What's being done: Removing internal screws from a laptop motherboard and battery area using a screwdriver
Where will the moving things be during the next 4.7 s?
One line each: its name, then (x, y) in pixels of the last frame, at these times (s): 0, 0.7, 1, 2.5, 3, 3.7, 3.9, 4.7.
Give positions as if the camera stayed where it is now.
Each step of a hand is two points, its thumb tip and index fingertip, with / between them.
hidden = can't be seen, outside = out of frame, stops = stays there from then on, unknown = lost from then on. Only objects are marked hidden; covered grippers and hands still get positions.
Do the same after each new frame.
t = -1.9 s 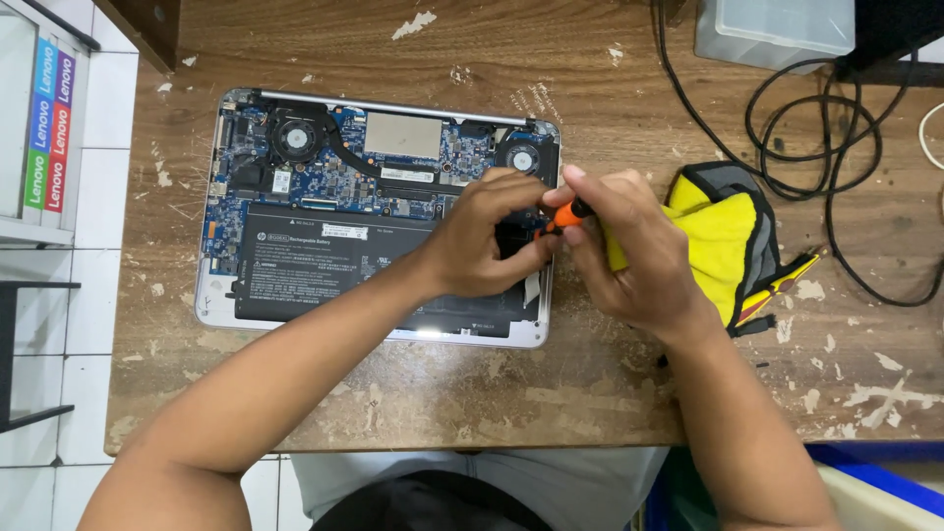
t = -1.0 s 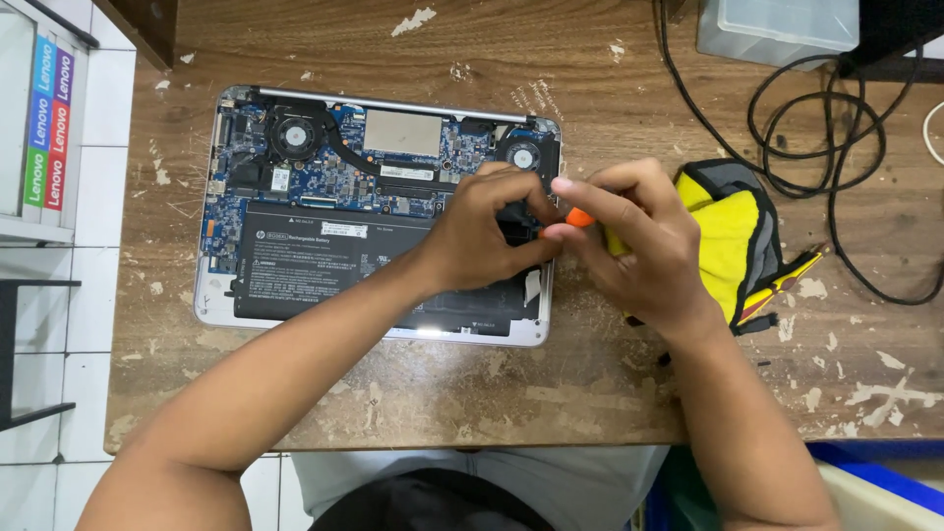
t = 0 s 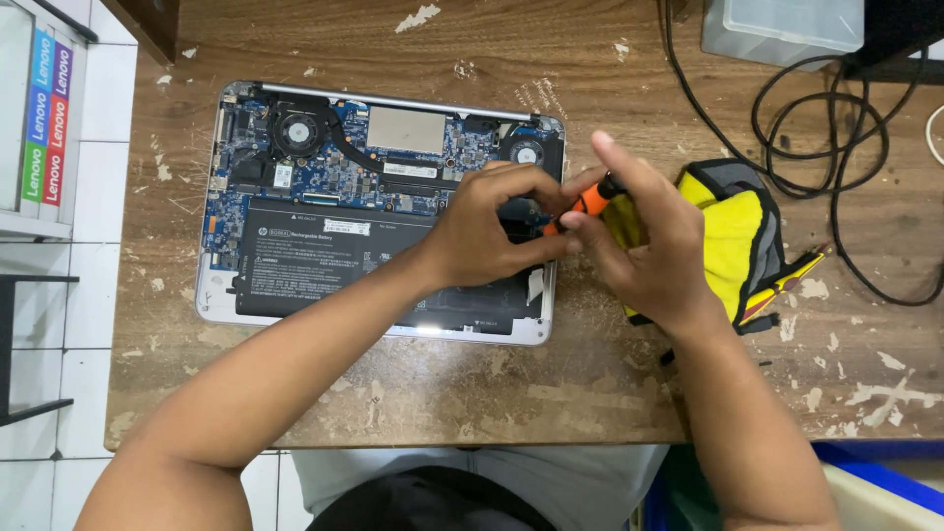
orange and black screwdriver: (588, 204) (654, 167) (655, 166) (597, 200) (588, 195) (590, 190) (592, 185) (611, 184)
left hand: (580, 238)/(567, 214) (560, 234)/(555, 236) (572, 242)/(560, 237) (564, 212)/(559, 213) (565, 206)/(559, 210) (561, 207)/(556, 209) (558, 210)/(559, 209) (539, 191)/(538, 198)
right hand: (563, 210)/(597, 135) (686, 126)/(720, 83) (685, 125)/(717, 84) (564, 211)/(560, 207) (567, 202)/(561, 216) (568, 198)/(560, 203) (579, 194)/(567, 164) (607, 169)/(584, 140)

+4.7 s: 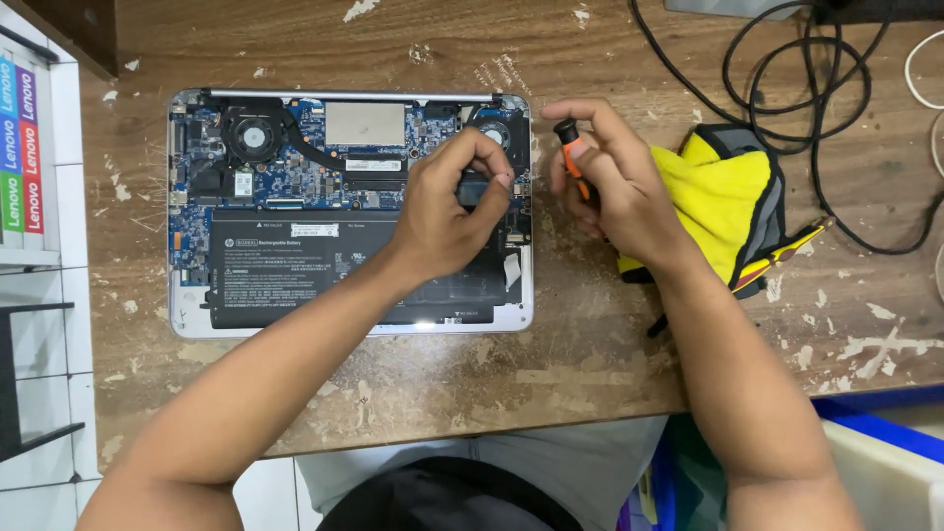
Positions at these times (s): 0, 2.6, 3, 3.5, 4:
orange and black screwdriver: (575, 159) (642, 62) (565, 177) (552, 205) (558, 199)
small blue plastic cup: hidden (626, 43) (579, 116) stops
left hand: (503, 174)/(501, 182) (536, 191)/(526, 192) (532, 174)/(524, 170) (522, 164)/(528, 167) (521, 165)/(536, 173)
right hand: (570, 145)/(544, 116) (607, 119)/(636, 102) (537, 175)/(539, 145) (533, 171)/(529, 171) (540, 173)/(536, 172)

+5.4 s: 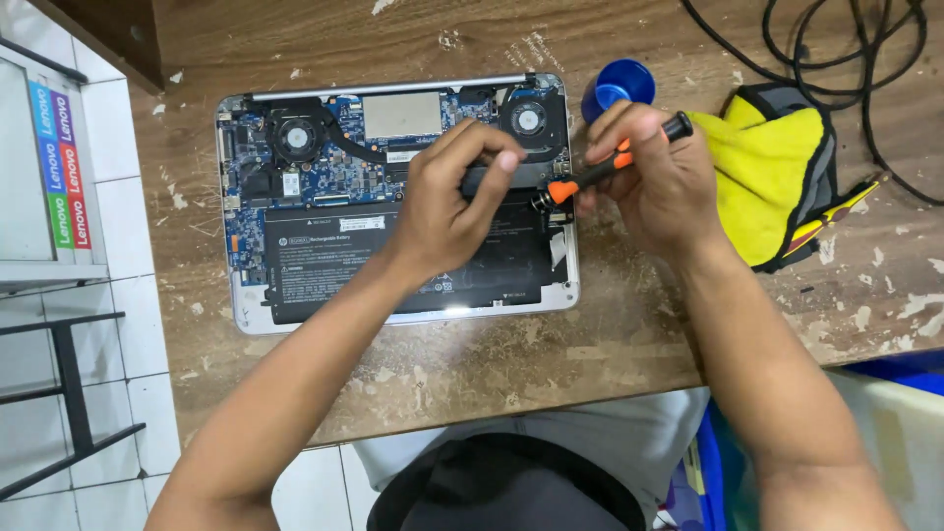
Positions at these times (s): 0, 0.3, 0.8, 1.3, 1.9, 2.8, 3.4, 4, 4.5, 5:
orange and black screwdriver: (608, 165) (580, 160) (519, 174) (523, 183) (522, 184) (519, 187) (506, 193) (499, 233) (478, 244) hidden
left hand: (504, 151)/(521, 154) (413, 160)/(405, 121) (463, 190)/(435, 108) (442, 186)/(422, 121) (426, 187)/(439, 136) (470, 213)/(477, 183) (475, 213)/(455, 131) (468, 258)/(462, 169) (458, 241)/(494, 196) (539, 234)/(536, 215)
right hand: (634, 118)/(589, 155) (548, 180)/(568, 137) (494, 195)/(548, 124) (509, 199)/(547, 153) (498, 200)/(535, 158) (487, 212)/(529, 167) (481, 207)/(508, 175) (480, 252)/(493, 214) (480, 265)/(467, 253) (508, 245)/(498, 210)

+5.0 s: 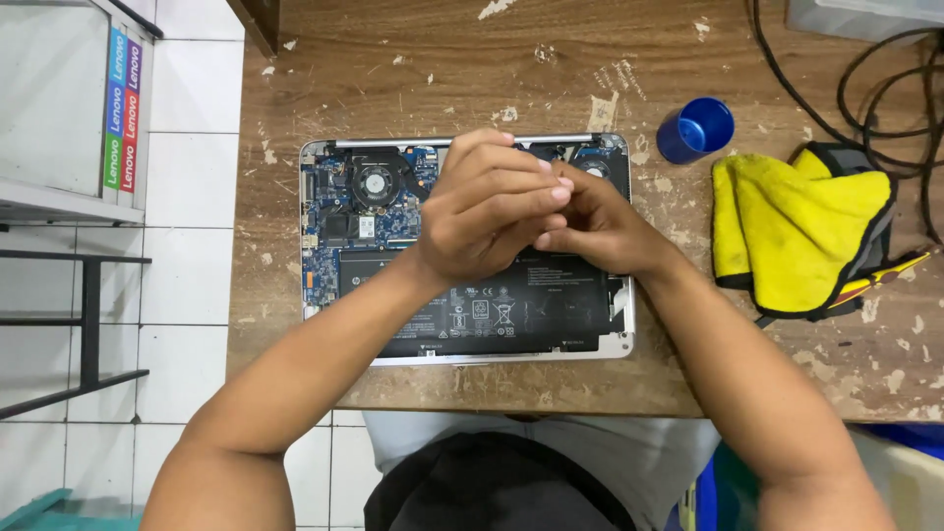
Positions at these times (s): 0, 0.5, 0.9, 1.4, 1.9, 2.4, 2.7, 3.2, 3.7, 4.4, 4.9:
orange and black screwdriver: hidden hidden hidden (528, 210) (528, 222) (528, 216) (538, 235) (540, 219) (538, 218) (535, 208) (541, 196)
left hand: (567, 218)/(568, 199) (550, 242)/(575, 212) (537, 230)/(567, 215) (543, 227)/(551, 201) (540, 230)/(553, 209) (554, 233)/(560, 193) (566, 234)/(563, 215) (560, 220)/(563, 200) (557, 222)/(559, 201) (565, 223)/(555, 185) (526, 218)/(556, 180)
right hand: (533, 235)/(530, 199) (534, 243)/(520, 214) (528, 245)/(514, 229) (529, 229)/(496, 231) (529, 239)/(498, 237) (530, 227)/(495, 230) (526, 245)/(510, 221) (525, 247)/(509, 227) (515, 245)/(503, 221) (524, 228)/(515, 211) (526, 220)/(518, 207)

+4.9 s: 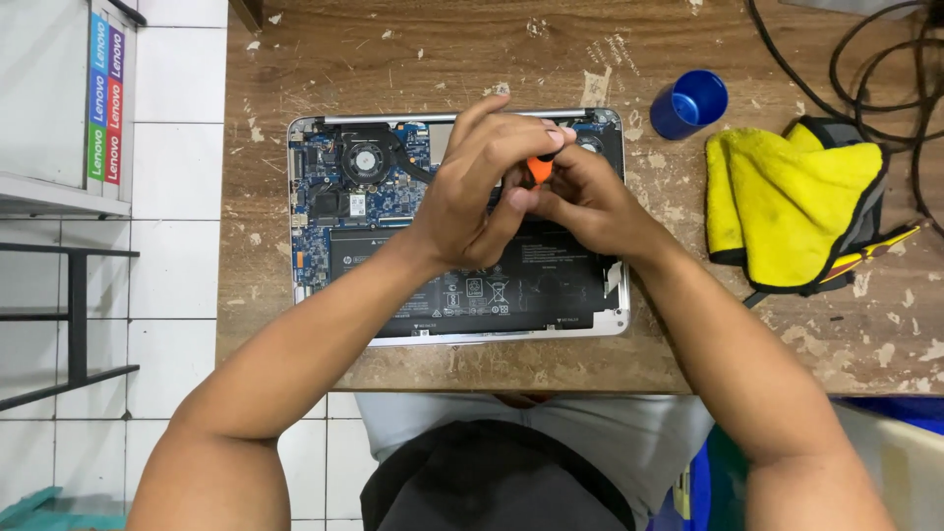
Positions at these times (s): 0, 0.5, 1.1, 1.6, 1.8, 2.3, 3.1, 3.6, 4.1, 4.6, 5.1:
orange and black screwdriver: (538, 170) (540, 173) (542, 174) (527, 174) (533, 178) (532, 176) (529, 183) (523, 182) (523, 161) (527, 168) (528, 179)
left hand: (525, 188)/(555, 151) (529, 193)/(559, 150) (534, 169)/(560, 157) (539, 186)/(539, 156) (517, 191)/(548, 156) (525, 201)/(551, 155) (526, 200)/(547, 166) (522, 187)/(538, 160) (520, 170)/(537, 140) (531, 173)/(541, 151) (549, 181)/(546, 160)
right hand: (523, 196)/(515, 184) (523, 200)/(515, 176) (528, 194)/(511, 157) (530, 194)/(501, 194) (513, 210)/(507, 171) (517, 207)/(504, 171) (522, 210)/(502, 210) (522, 215)/(521, 215) (519, 198)/(521, 203) (524, 195)/(523, 193) (531, 198)/(516, 193)

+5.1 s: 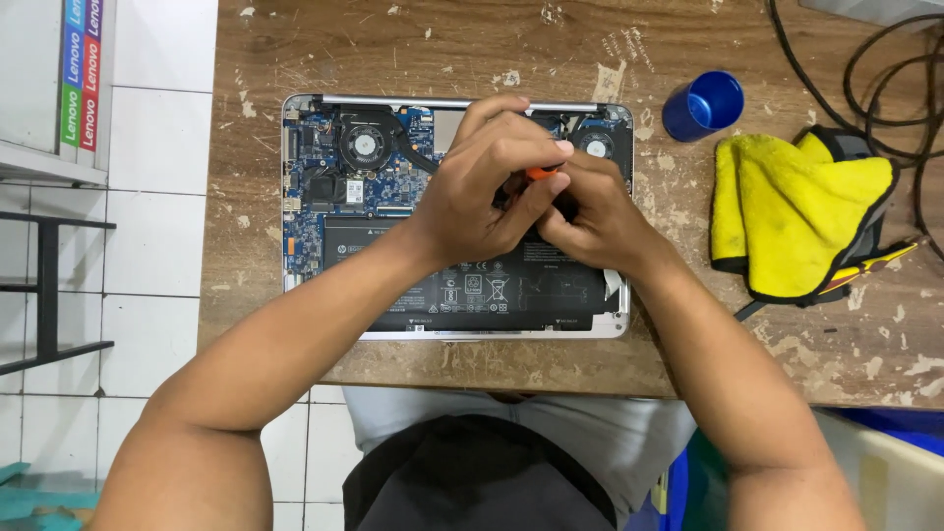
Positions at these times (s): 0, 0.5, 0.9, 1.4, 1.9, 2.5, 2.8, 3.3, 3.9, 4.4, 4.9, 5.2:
orange and black screwdriver: (540, 174) (543, 200) (548, 206) (560, 196) (539, 192) (545, 189) (539, 202) (544, 198) (542, 200) (543, 197) (544, 192) (539, 177)
left hand: (564, 178)/(564, 156) (563, 215)/(566, 183) (578, 204)/(573, 186) (557, 196)/(577, 180) (556, 199)/(565, 180) (553, 194)/(561, 178) (580, 208)/(566, 181) (573, 197)/(578, 176) (579, 207)/(568, 180) (575, 203)/(571, 176) (575, 199)/(571, 169) (556, 211)/(567, 158)
right hand: (540, 193)/(524, 188) (533, 210)/(520, 201) (517, 211)/(521, 203) (521, 207)/(519, 203) (531, 208)/(514, 196) (525, 208)/(510, 200) (525, 220)/(509, 199) (529, 219)/(511, 194) (530, 221)/(511, 194) (529, 218)/(509, 186) (532, 224)/(510, 192) (527, 213)/(500, 179)

